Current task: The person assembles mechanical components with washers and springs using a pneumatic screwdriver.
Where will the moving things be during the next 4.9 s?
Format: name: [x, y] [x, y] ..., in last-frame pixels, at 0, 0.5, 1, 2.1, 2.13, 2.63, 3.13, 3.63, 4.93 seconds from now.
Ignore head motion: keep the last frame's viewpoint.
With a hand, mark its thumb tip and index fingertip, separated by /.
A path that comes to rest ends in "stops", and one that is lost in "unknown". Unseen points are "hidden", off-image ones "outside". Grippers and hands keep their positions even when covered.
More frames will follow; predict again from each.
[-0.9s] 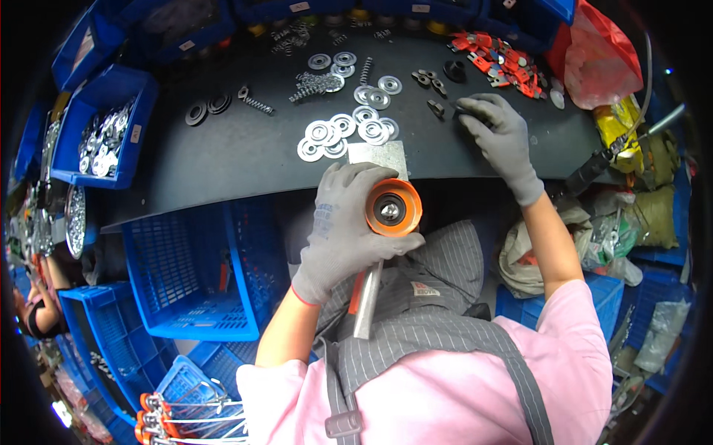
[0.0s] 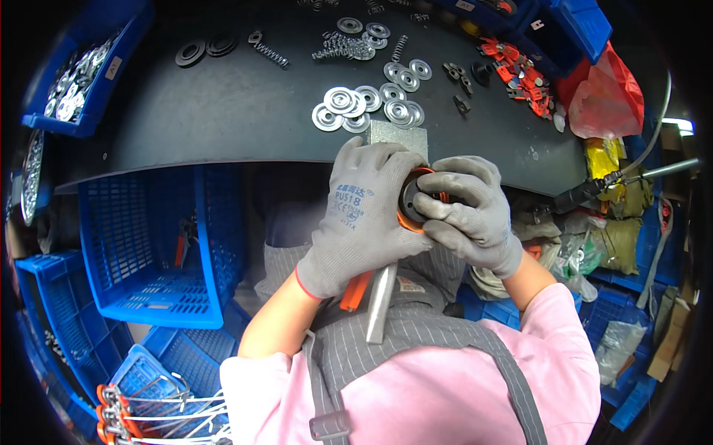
black pneumatic screwdriver: [577, 196] [577, 196] [577, 196] [589, 194] [592, 196] [597, 177] [594, 167] [600, 196] [560, 206]
right hand: [424, 234]/[417, 204] [422, 240]/[432, 209] [572, 188]/[582, 192] [588, 178]/[594, 129] [590, 181]/[595, 128] [547, 208]/[546, 71] [544, 184]/[552, 84] [540, 218]/[551, 119] [548, 198]/[562, 182]

